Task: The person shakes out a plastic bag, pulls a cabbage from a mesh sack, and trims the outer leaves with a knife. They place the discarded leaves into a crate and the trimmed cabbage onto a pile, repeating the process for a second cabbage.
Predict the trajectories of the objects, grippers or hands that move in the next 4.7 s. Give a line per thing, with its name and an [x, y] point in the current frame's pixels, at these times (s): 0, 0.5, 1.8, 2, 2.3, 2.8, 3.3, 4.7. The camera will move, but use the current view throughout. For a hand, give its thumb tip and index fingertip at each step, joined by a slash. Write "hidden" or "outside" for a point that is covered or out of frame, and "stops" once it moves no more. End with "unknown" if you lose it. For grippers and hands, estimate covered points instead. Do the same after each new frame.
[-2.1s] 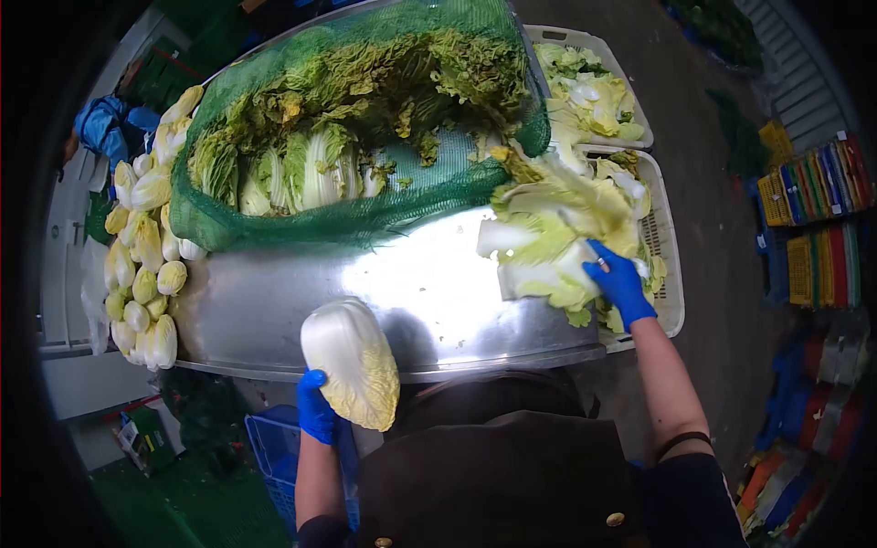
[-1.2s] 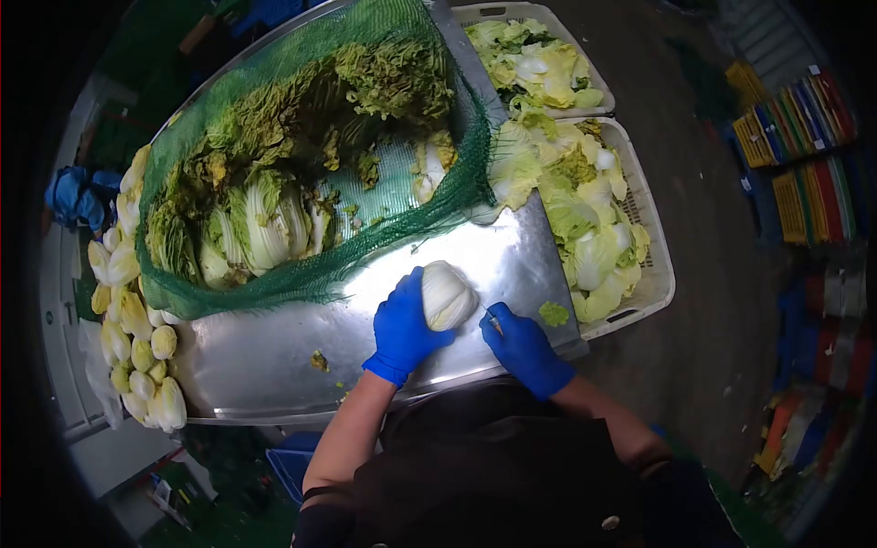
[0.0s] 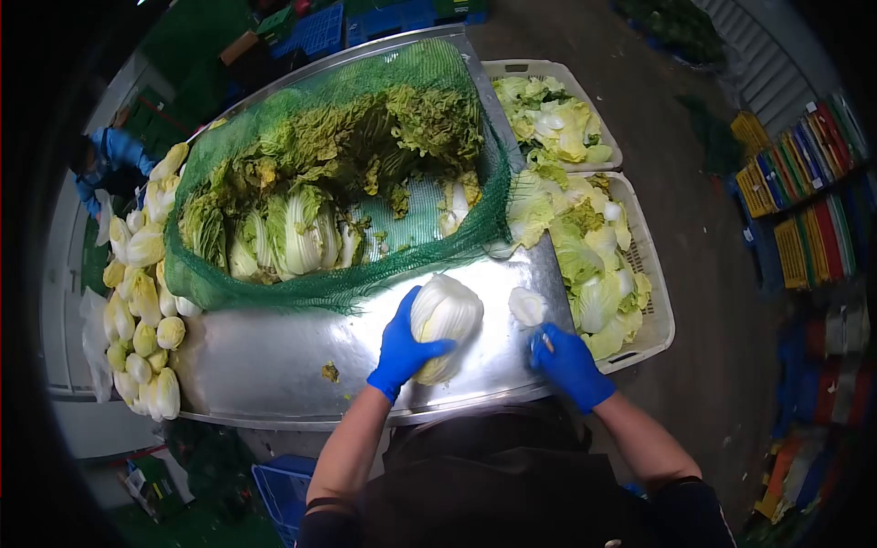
pale trimmed napa cabbage: [443, 323] [454, 333] [464, 337] [451, 336] [460, 329] [455, 325] [411, 297] [242, 383]
curved knife with wooden handle: [541, 333] [500, 328] [481, 294] [469, 293] [485, 280] [489, 296] [550, 272] hidden
bunch of pale yellow leaves: hidden hidden [468, 279] [431, 288] [443, 324] [443, 324] [505, 336] [509, 274]
left hand: [455, 347]/[420, 292] [444, 316]/[436, 291] [448, 301]/[453, 292] [397, 281]/[408, 277] [375, 315]/[357, 292] [476, 349]/[425, 305] [395, 309]/[395, 284] [205, 391]/[226, 354]
right hand: [532, 344]/[534, 333] [473, 340]/[480, 304] [469, 337]/[478, 292] [460, 336]/[470, 293] [475, 326]/[485, 285] [474, 341]/[485, 302] [512, 334]/[524, 313] [546, 298]/[545, 285]

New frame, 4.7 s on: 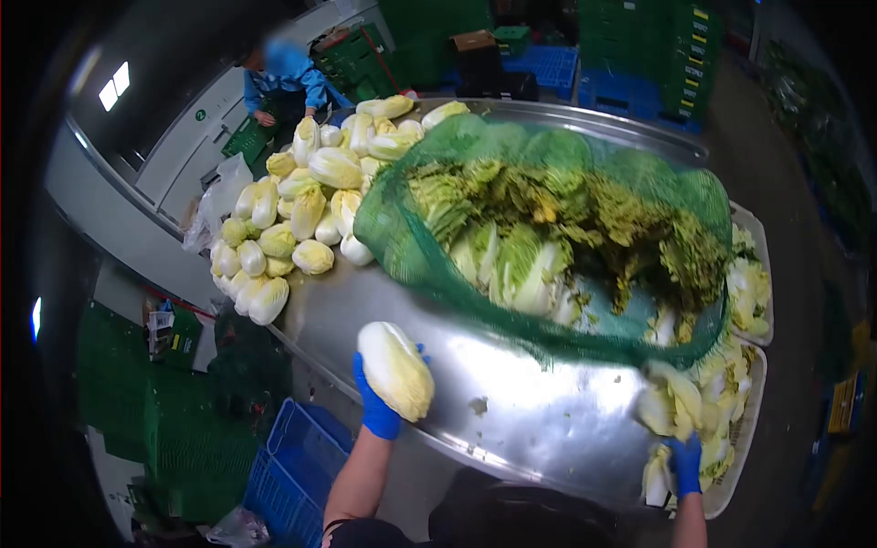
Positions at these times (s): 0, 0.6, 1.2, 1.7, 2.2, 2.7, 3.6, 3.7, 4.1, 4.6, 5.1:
pale trimmed napa cabbage: [395, 370] [284, 240] [281, 222] stops
large napa cabbage: [528, 271] [528, 271] [528, 271] [528, 271] [528, 271] [528, 271] [523, 268] [531, 271] [546, 280] [610, 357] [590, 410]
curved knife with wooden handle: hidden hidden [674, 423] [703, 438] [699, 429] [736, 425] [526, 263] [539, 272] [598, 314] [682, 380] [617, 414]
bunch of pale yellow leaves: [671, 408] [696, 394] [692, 390] [703, 396] [719, 404] [723, 379] stops
left hand: [352, 354]/[395, 335] [256, 251]/[269, 247] [269, 262]/[271, 267] [384, 290]/[378, 273] [498, 392]/[497, 347] [610, 460]/[612, 423] [504, 302]/[498, 293] [512, 305]/[506, 292] [526, 273]/[521, 268] [557, 374]/[568, 366] [550, 448]/[550, 455]
right hand: [675, 437]/[680, 426] [703, 452]/[702, 450] [651, 445]/[649, 445] [685, 443]/[683, 443] [686, 445]/[686, 437] [722, 437]/[720, 434] [516, 292]/[564, 259] [534, 294]/[577, 260] [558, 298]/[570, 276] [641, 422]/[663, 376] [623, 446]/[637, 409]

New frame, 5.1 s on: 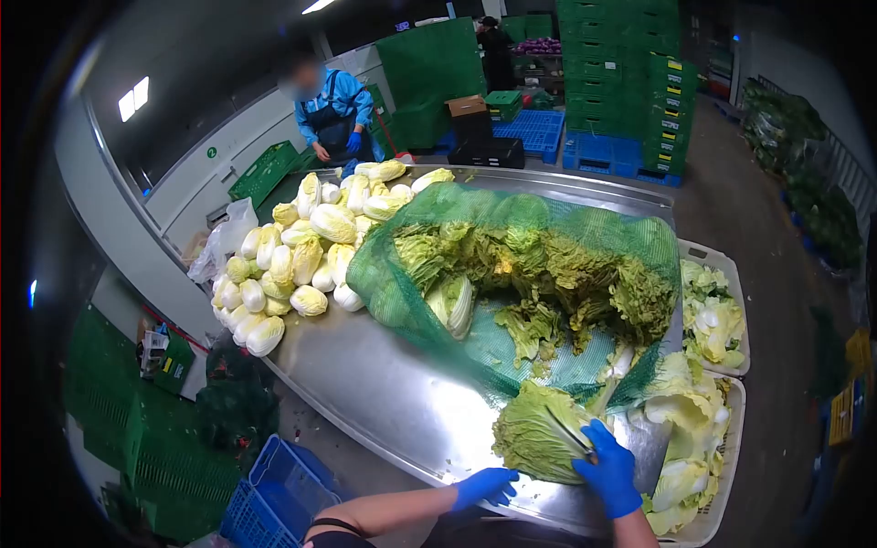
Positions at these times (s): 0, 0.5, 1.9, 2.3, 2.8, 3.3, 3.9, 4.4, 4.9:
large napa cabbage: [547, 434] [567, 440] [566, 438] [568, 434] [562, 445] [566, 439] [625, 448] [588, 447] [594, 440]
curved knife with wooden handle: [570, 434] [659, 434] [597, 474] [596, 471] [602, 466] [597, 469] [651, 488] [687, 445] [669, 425]
green leaf with white stalk: hidden [648, 397] [669, 424] [669, 424] [669, 424] [669, 424] [706, 409] [742, 410] hidden
left hand: [516, 474]/[517, 483] [552, 434]/[548, 397] [553, 448]/[551, 400] [558, 439]/[553, 397] [553, 446]/[550, 402] [551, 447]/[549, 404] [625, 446]/[616, 398] [591, 435]/[580, 399] [594, 421]/[590, 402]
right hand: [578, 465]/[588, 429] [632, 441]/[648, 427] [588, 477]/[593, 478] [590, 472]/[597, 474] [591, 474]/[597, 478] [586, 475]/[601, 456] [643, 489]/[671, 459] [677, 459]/[694, 446] [651, 445]/[668, 432]

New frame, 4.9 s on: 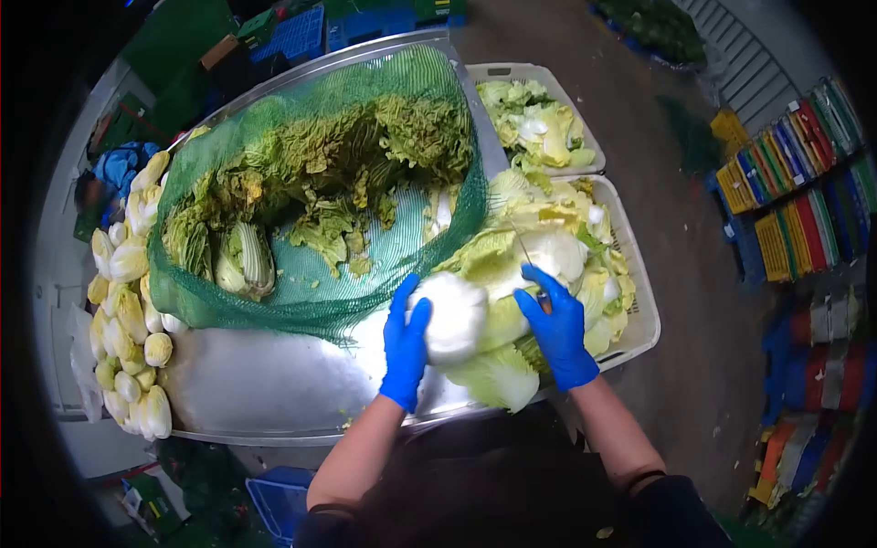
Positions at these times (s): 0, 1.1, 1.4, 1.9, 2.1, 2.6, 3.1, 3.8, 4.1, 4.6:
large napa cabbage: [449, 318] [480, 335] [426, 325] [453, 329] [453, 323] [455, 319] [453, 316] [464, 330] [452, 339] [454, 342]
curved knife with wooden handle: [528, 262] [537, 280] [505, 309] [575, 298] [505, 347] [490, 346] [474, 321] [498, 329] [543, 292] [481, 297]
bunch of large green outer leaves: [528, 267] [528, 267] [528, 267] [584, 254] stops
left hand: [427, 302]/[414, 280] [480, 382]/[465, 291] [445, 379]/[385, 283] [469, 359]/[443, 293] [463, 354]/[435, 288] [462, 351]/[436, 287] [465, 345]/[439, 283] [467, 337]/[436, 284] [454, 333]/[433, 296] [369, 301]/[352, 286]
right hand: [518, 294]/[532, 269] [512, 320]/[510, 300] [499, 332]/[495, 327] [562, 297]/[572, 284] [499, 347]/[504, 344] [488, 349]/[495, 348] [477, 341]/[484, 338] [503, 352]/[496, 304] [545, 312]/[547, 291] [465, 344]/[474, 313]

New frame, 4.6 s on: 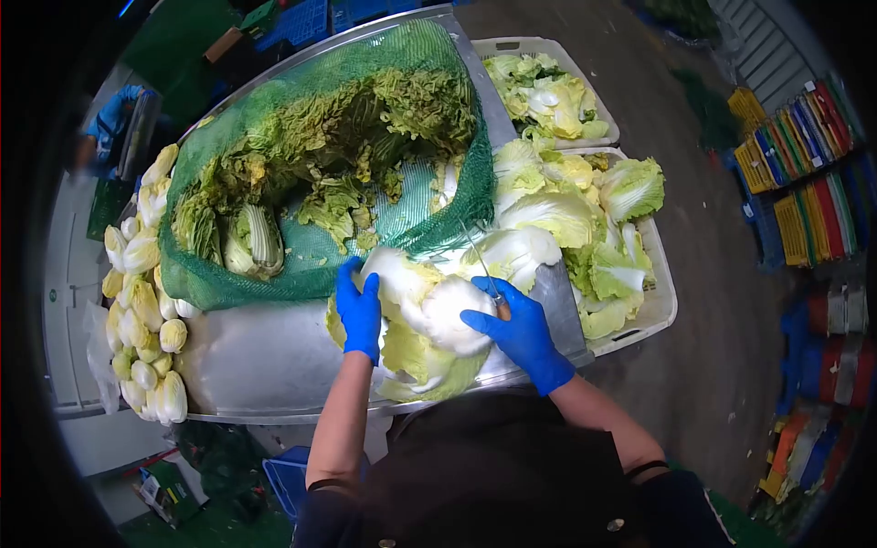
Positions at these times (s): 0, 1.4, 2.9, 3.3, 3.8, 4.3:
large napa cabbage: [456, 315] [441, 305] [417, 277] [409, 282] [421, 318] [424, 332]
curved knife with wooden handle: [484, 269] [461, 267] [456, 252] [461, 277] [448, 296] [489, 237]
left hand: [373, 276]/[356, 261] [437, 348]/[403, 275] [428, 312]/[402, 241] [373, 276]/[379, 239] [411, 314]/[391, 272] [380, 313]/[398, 286]
right hand: [466, 316]/[478, 285] [448, 279]/[449, 265] [446, 308]/[447, 252] [432, 309]/[444, 253] [450, 332]/[450, 282] [502, 280]/[502, 256]

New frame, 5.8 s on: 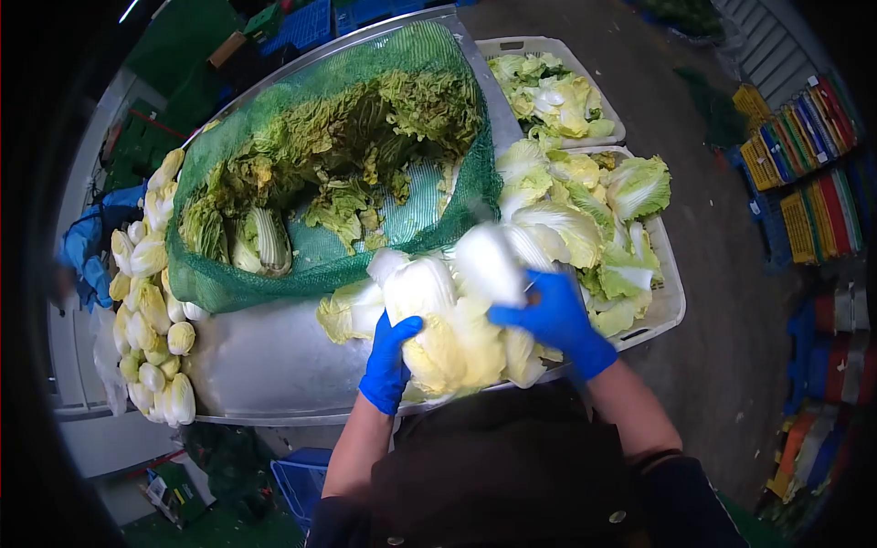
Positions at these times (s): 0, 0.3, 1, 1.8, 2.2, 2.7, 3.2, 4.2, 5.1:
large napa cabbage: [428, 322] [437, 329] [445, 342] [424, 334] [439, 347] [399, 338] [424, 310] [366, 336] [316, 342]
curved knife with wooden handle: [523, 284] [478, 289] [471, 295] [470, 253] [459, 287] [488, 247] [497, 249] [472, 253] [392, 313]
bunch of yellow-white inner leaves: [493, 277] [523, 266] [523, 266] [523, 266] [523, 266] [499, 300] [508, 285] [469, 330] [367, 336]
left hand: [416, 321]/[417, 290] [420, 330]/[426, 296] [452, 357]/[414, 293] [406, 331]/[408, 286] [430, 352]/[422, 301] [359, 339]/[407, 282] [394, 313]/[402, 276] [308, 330]/[363, 287] [278, 347]/[299, 321]
right hand: [492, 314]/[494, 288] [469, 326]/[488, 276] [451, 343]/[468, 280] [464, 321]/[462, 291] [465, 334]/[462, 297] [499, 289]/[509, 252] [475, 311]/[481, 265] [483, 325]/[492, 256] [384, 336]/[388, 329]

